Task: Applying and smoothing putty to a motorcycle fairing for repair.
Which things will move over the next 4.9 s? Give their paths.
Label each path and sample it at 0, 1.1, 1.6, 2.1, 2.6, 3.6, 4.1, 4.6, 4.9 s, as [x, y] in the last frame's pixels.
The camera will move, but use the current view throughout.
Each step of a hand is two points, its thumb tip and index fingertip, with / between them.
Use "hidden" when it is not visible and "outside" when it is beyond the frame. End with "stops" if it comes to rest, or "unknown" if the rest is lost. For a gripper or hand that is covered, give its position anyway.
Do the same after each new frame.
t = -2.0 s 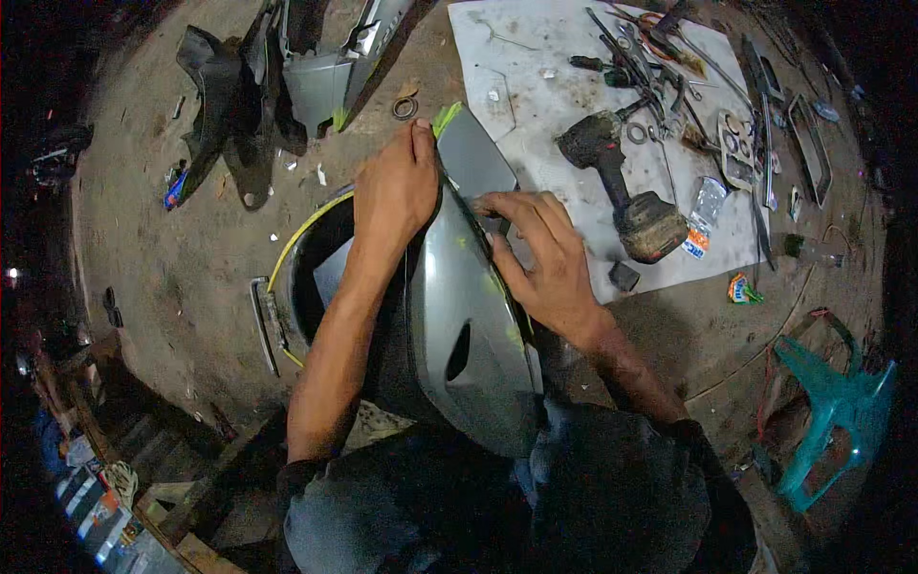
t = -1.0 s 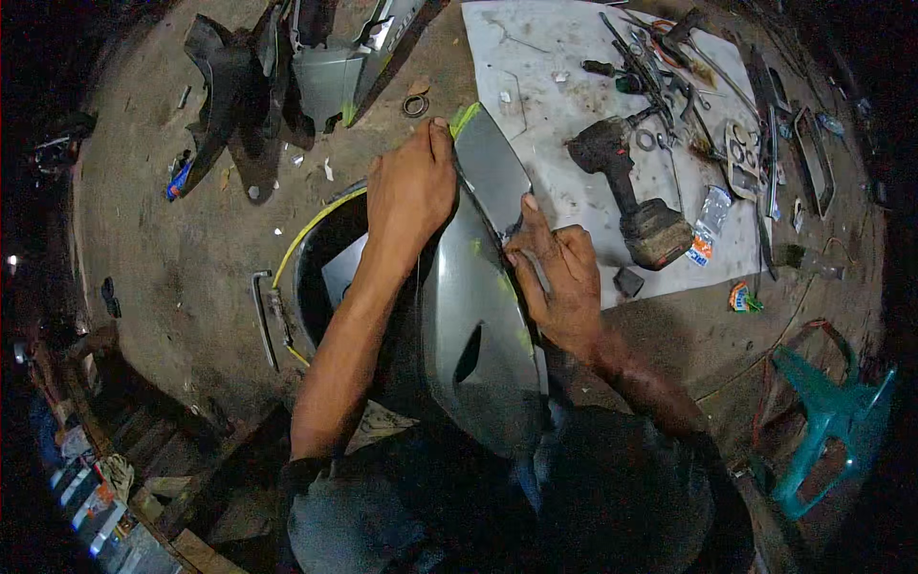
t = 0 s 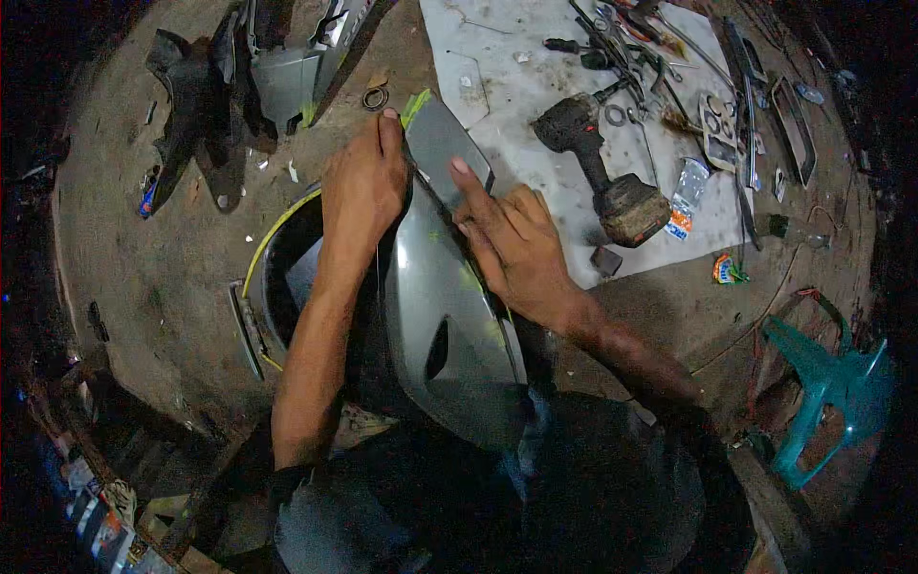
right hand: [470, 232]/[456, 166] [479, 233]/[501, 157] [479, 241]/[499, 160] [488, 232]/[514, 153] [496, 227]/[530, 148] [526, 226]/[536, 175] [491, 272]/[465, 222] [498, 268]/[472, 223] [491, 264]/[469, 225]

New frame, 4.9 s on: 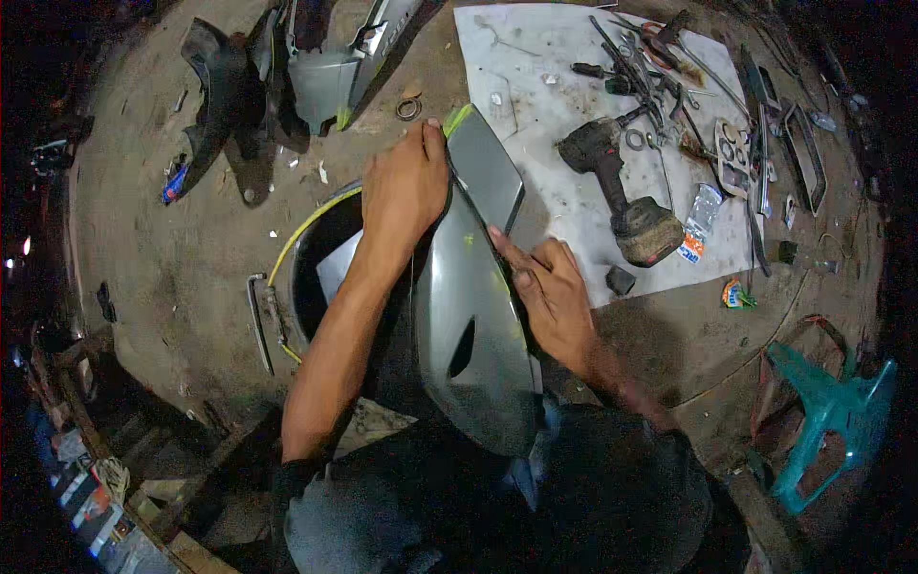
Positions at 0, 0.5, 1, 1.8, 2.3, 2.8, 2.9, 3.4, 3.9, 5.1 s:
left hand: [431, 124]/[425, 139] [430, 123]/[421, 136] [410, 136]/[406, 127] [434, 147]/[420, 164] [435, 143]/[423, 158] [436, 143]/[422, 158] [433, 145]/[422, 155] [439, 138]/[429, 150] [443, 140]/[423, 147] [452, 183]/[408, 156]
right hand: [514, 274]/[495, 235] [580, 237]/[584, 194] [568, 233]/[567, 215] [517, 260]/[479, 195] [529, 258]/[484, 189] [528, 248]/[487, 181] [518, 233]/[475, 165] [547, 259]/[495, 188] [523, 236]/[476, 170] [597, 227]/[586, 232]

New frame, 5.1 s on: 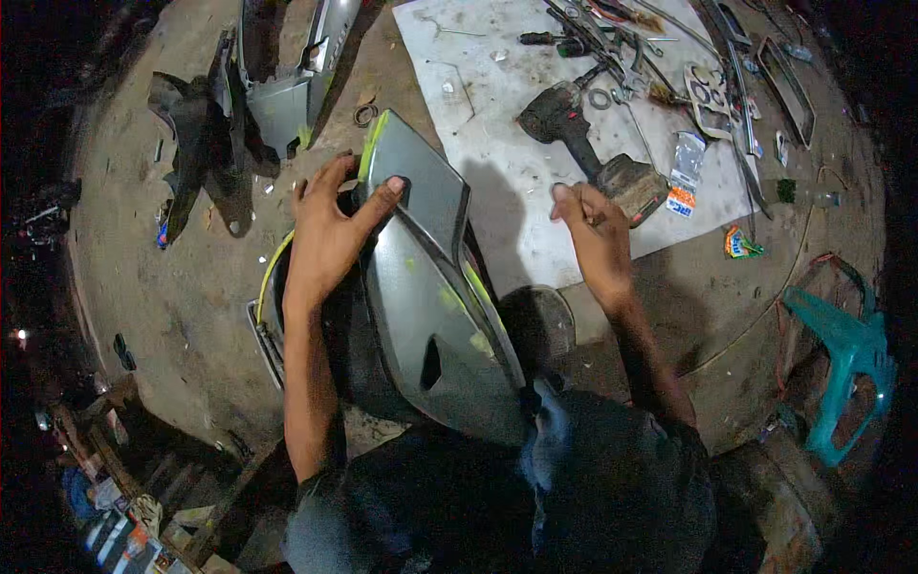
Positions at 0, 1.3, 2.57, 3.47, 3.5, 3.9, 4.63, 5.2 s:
grey fairing with green putty tip: [430, 294] [385, 180] [343, 192] [444, 146] [447, 145] [458, 124] [432, 59] [436, 58]
grey fairing with white panel: [188, 138] [188, 138] [188, 138] [188, 138] [188, 138] [188, 138] [184, 142] [174, 150]
left hand: [396, 180]/[358, 163] [375, 97]/[317, 48] [469, 264]/[467, 140] [411, 312]/[413, 207] [367, 304]/[377, 189] [182, 199]/[213, 153] [245, 165]/[217, 156] [217, 161]/[197, 162]
right hand: [563, 194]/[554, 202] [590, 189]/[579, 215] [578, 194]/[550, 201] [608, 178]/[577, 181] [609, 182]/[580, 182] [609, 164]/[588, 174] [507, 72]/[493, 79] [494, 88]/[496, 84]

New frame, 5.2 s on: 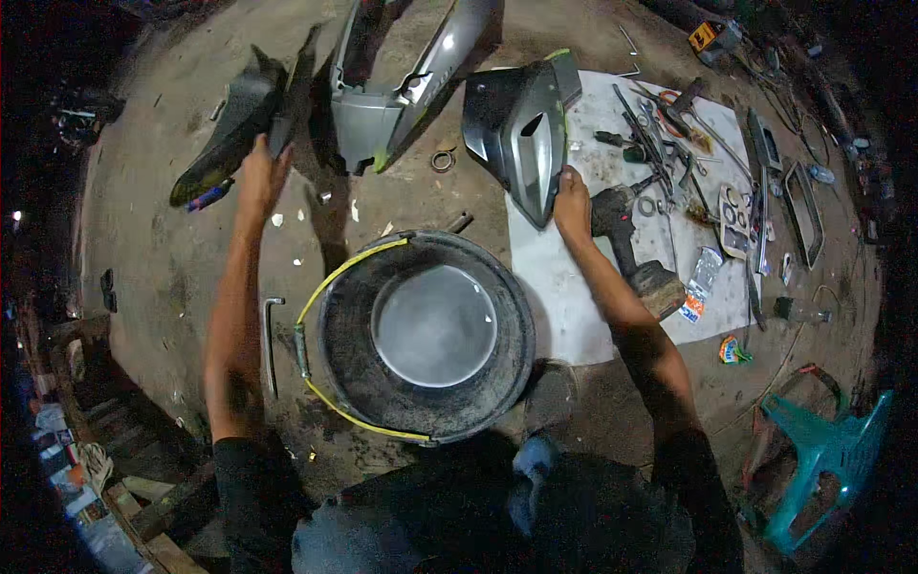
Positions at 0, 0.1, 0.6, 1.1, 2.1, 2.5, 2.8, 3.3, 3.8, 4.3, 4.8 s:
grey fairing with white panel: [240, 122] [239, 130] [230, 138] [351, 303] [449, 373] [464, 381] [480, 377] [478, 371] stops
left hand: [281, 152]/[259, 145] [294, 156]/[272, 149] [163, 238]/[162, 217] [125, 338]/[129, 311] [275, 388]/[277, 375] [504, 315]/[511, 277] [521, 299]/[529, 265] [513, 275]/[507, 274] [513, 269]/[505, 270] [513, 263]/[516, 258] [506, 256]/[520, 242]
right hand: [556, 171]/[556, 167] [552, 175]/[556, 168] [585, 181]/[571, 177] [594, 244]/[585, 208] [553, 302]/[557, 286] [551, 295]/[558, 277] [611, 286]/[606, 260] [573, 297]/[574, 268] [573, 288]/[577, 262] [566, 288]/[565, 267] [563, 289]/[559, 276]

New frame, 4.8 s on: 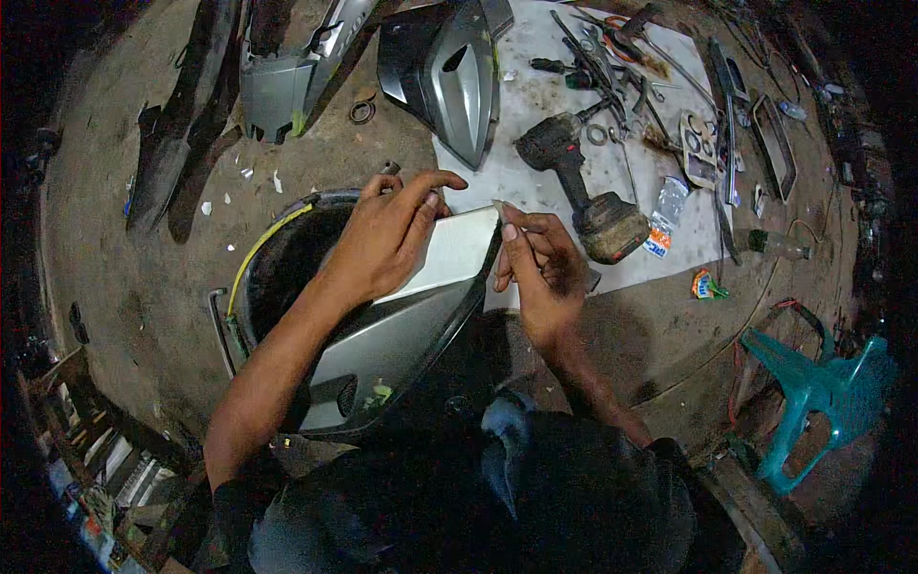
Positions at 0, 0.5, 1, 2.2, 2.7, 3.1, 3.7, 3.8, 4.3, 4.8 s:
small metal blade: [501, 211] [499, 216] [499, 218] [495, 225] [493, 228] [490, 234] [485, 241] [484, 242] [527, 244] [511, 226]
left hand: [437, 201]/[455, 183] [445, 225]/[495, 192] [443, 223]/[495, 202] [429, 228]/[488, 210] [449, 229]/[487, 216] [446, 232]/[486, 220] [440, 231]/[481, 223] [441, 232]/[478, 225] [452, 216]/[469, 192] [468, 216]/[476, 205]
right hand: [508, 232]/[502, 218] [505, 234]/[500, 224] [506, 235]/[500, 230] [499, 241]/[497, 242] [494, 244]/[495, 248] [492, 250]/[493, 253] [490, 257]/[489, 258] [490, 258]/[488, 260] [523, 257]/[519, 239] [520, 243]/[518, 226]

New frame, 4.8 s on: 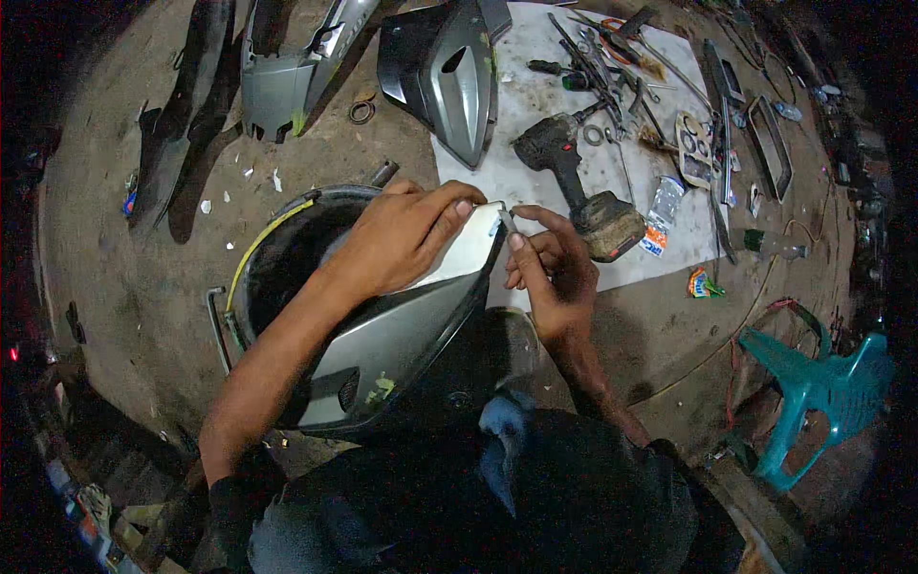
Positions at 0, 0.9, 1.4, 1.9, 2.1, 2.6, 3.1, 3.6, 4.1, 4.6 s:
grey fairing with white panel: [397, 330] [398, 330] [399, 329] [399, 331] [399, 335] [390, 336] [371, 345] [337, 323] [348, 271] [356, 272]
small metal blade: [508, 222] [498, 220] [495, 237] [545, 213] [554, 221] [492, 224] [442, 218] [486, 201] [489, 185] [463, 199]
left hand: [465, 213]/[473, 203] [463, 206]/[476, 196] [460, 205]/[473, 196] [461, 205]/[473, 190] [436, 206]/[448, 175] [350, 303]/[346, 286] [370, 289]/[360, 287] [370, 251]/[359, 251] [386, 178]/[375, 150] [394, 185]/[373, 189]
right hand: [517, 240]/[515, 222] [509, 240]/[505, 227] [506, 262]/[499, 244] [558, 231]/[550, 213] [562, 231]/[558, 227] [513, 235]/[506, 218] [475, 231]/[458, 210] [505, 218]/[499, 197] [507, 199]/[505, 181] [484, 206]/[478, 191]

